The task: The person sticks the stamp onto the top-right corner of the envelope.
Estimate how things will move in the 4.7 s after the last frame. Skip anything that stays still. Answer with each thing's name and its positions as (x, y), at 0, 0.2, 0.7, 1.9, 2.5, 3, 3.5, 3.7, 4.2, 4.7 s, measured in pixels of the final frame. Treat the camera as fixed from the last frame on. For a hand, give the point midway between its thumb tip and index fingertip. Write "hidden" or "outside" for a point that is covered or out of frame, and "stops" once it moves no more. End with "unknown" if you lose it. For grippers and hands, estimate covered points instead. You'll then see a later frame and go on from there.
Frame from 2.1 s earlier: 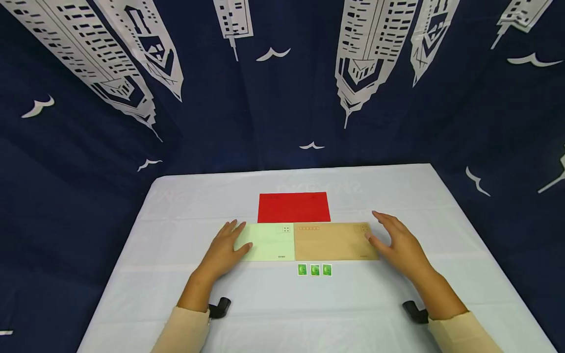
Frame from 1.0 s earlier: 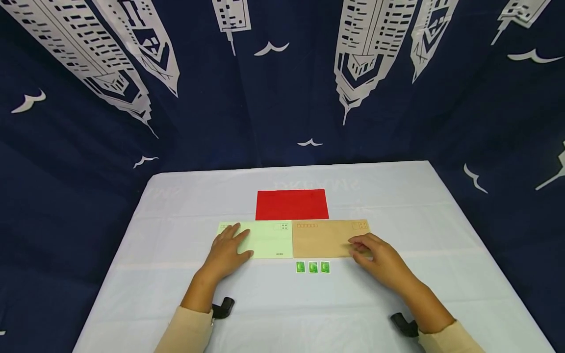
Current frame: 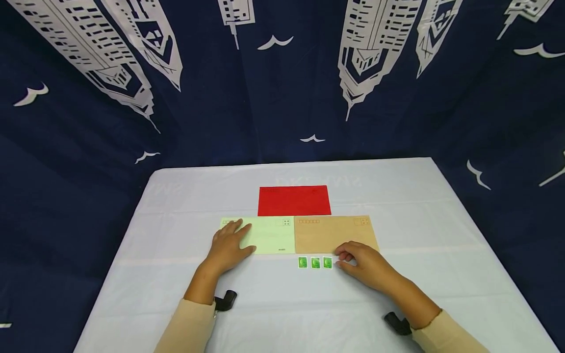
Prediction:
green postage stamp: (328, 263) (328, 263) (328, 263) (328, 262) (329, 254) (329, 247) (325, 241) (323, 239) (320, 235) (318, 234)
right hand: (342, 260) (341, 260) (339, 262) (340, 260) (344, 252) (344, 246) (340, 240) (337, 239) (334, 234) (330, 231)

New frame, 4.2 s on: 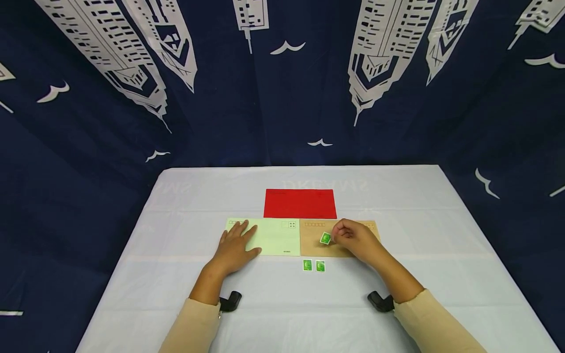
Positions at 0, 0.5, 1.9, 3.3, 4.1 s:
green postage stamp: (326, 238) (324, 237) (310, 228) (295, 224) (289, 224)
right hand: (340, 238) (337, 234) (322, 225) (305, 220) (300, 220)

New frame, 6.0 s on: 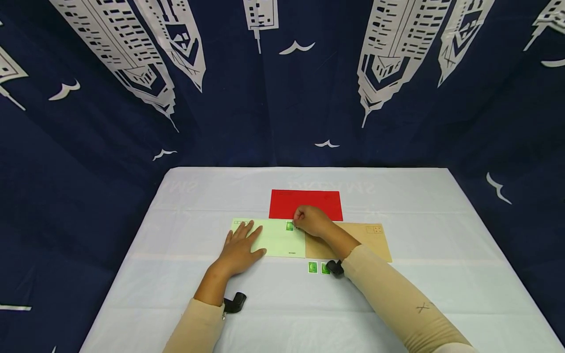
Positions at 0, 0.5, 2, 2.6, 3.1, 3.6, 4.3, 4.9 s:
right hand: (301, 223) (301, 222) (301, 221) (303, 218) (308, 216) (315, 217) (327, 222) (337, 237)

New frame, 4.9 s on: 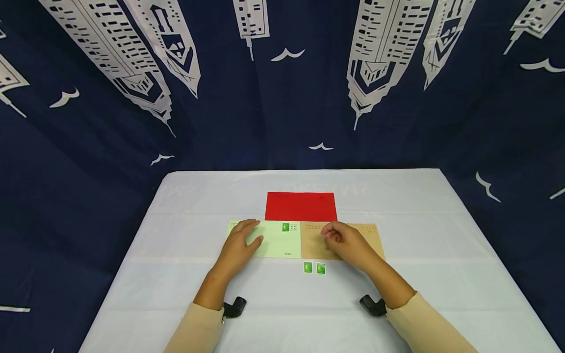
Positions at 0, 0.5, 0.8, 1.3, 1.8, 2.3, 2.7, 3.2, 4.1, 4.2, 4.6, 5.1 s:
green postage stamp: (320, 269) (320, 269) (320, 269) (320, 269) (320, 269) (320, 266) (321, 257) (327, 243) (332, 225) (332, 223) (333, 218) (331, 214)
left hand: (267, 229) (271, 232) (272, 232) (270, 229) (270, 228) (273, 224) (275, 219) (280, 214) (285, 211) unknown
right hand: (330, 237) (333, 255) (331, 262) (329, 264) (330, 267) (331, 263) (334, 254) (338, 240) (345, 223) (345, 222) (345, 217) (343, 212)

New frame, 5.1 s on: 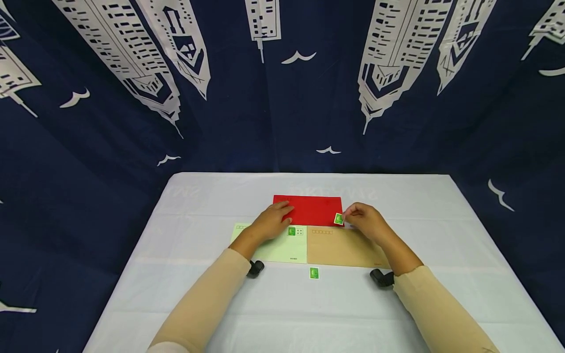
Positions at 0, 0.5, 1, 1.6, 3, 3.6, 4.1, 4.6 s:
green postage stamp: (339, 219) (336, 215) (336, 213) (333, 209) (330, 203) stops
right hand: (351, 217) (348, 213) (347, 211) (343, 207) (340, 200) stops

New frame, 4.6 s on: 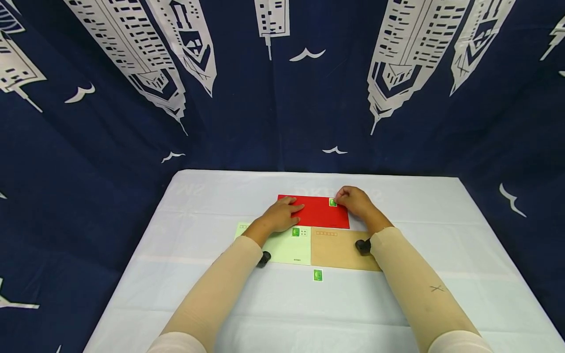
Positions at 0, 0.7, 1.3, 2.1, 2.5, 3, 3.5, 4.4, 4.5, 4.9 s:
right hand: (343, 200) (343, 199) (340, 201) (340, 200) (346, 197) (352, 195) (356, 192) (356, 198) (356, 199) (353, 207)

